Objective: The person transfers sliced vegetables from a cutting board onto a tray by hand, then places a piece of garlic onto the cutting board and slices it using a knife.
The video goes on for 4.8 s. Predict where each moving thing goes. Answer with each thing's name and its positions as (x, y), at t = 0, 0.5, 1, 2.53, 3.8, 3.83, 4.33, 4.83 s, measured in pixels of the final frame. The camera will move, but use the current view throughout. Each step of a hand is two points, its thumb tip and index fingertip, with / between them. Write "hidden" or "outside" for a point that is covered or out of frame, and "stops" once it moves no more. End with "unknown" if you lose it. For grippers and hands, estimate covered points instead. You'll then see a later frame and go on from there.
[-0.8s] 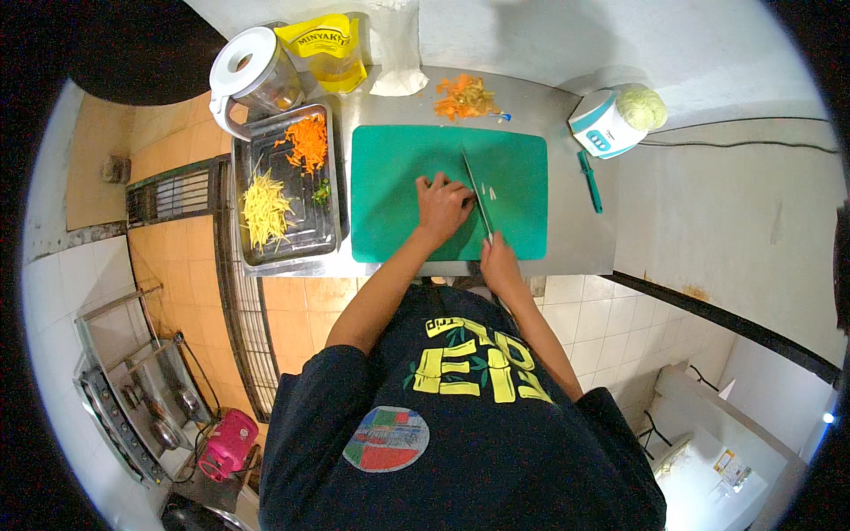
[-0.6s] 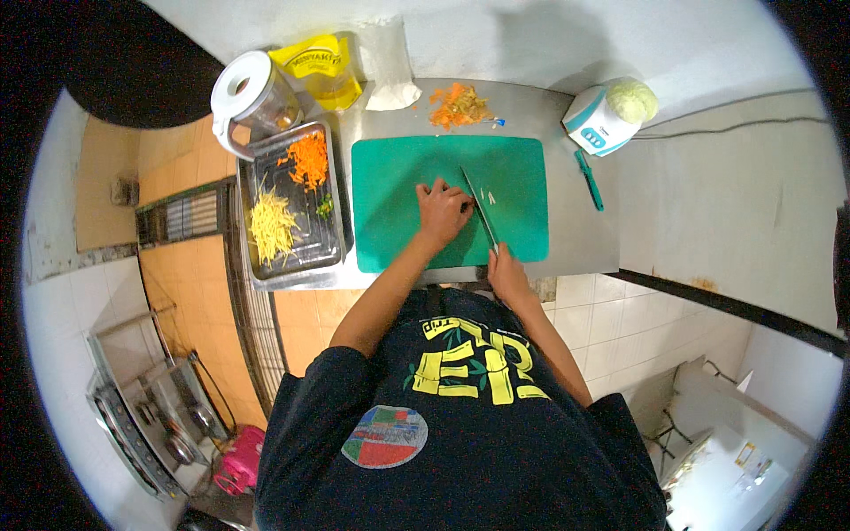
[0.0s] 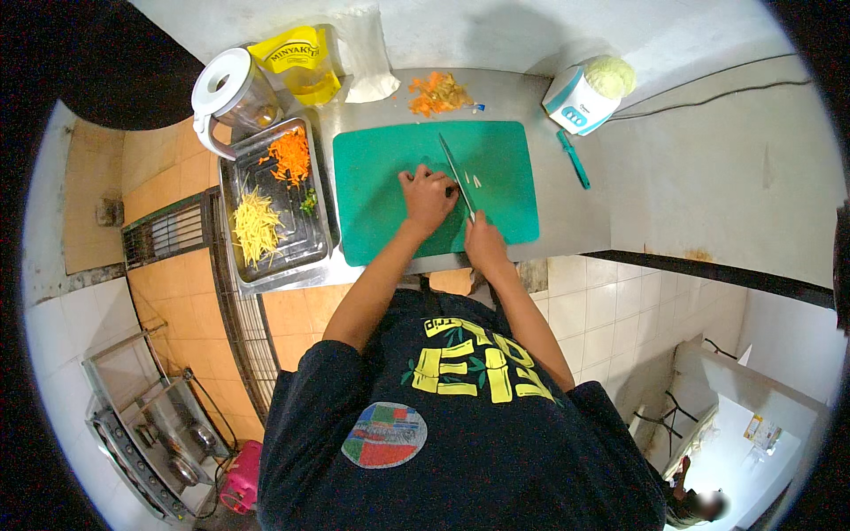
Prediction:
kitchen knife: (461, 186) (480, 228) (493, 215) (466, 221) (470, 232) (469, 231) (471, 235) (472, 210)
right hand: (468, 224)/(477, 222) (488, 261)/(498, 259) (497, 254)/(505, 250) (471, 264)/(483, 258) (477, 274)/(490, 271) (476, 271)/(488, 267) (478, 278)/(488, 272) (472, 252)/(478, 246)

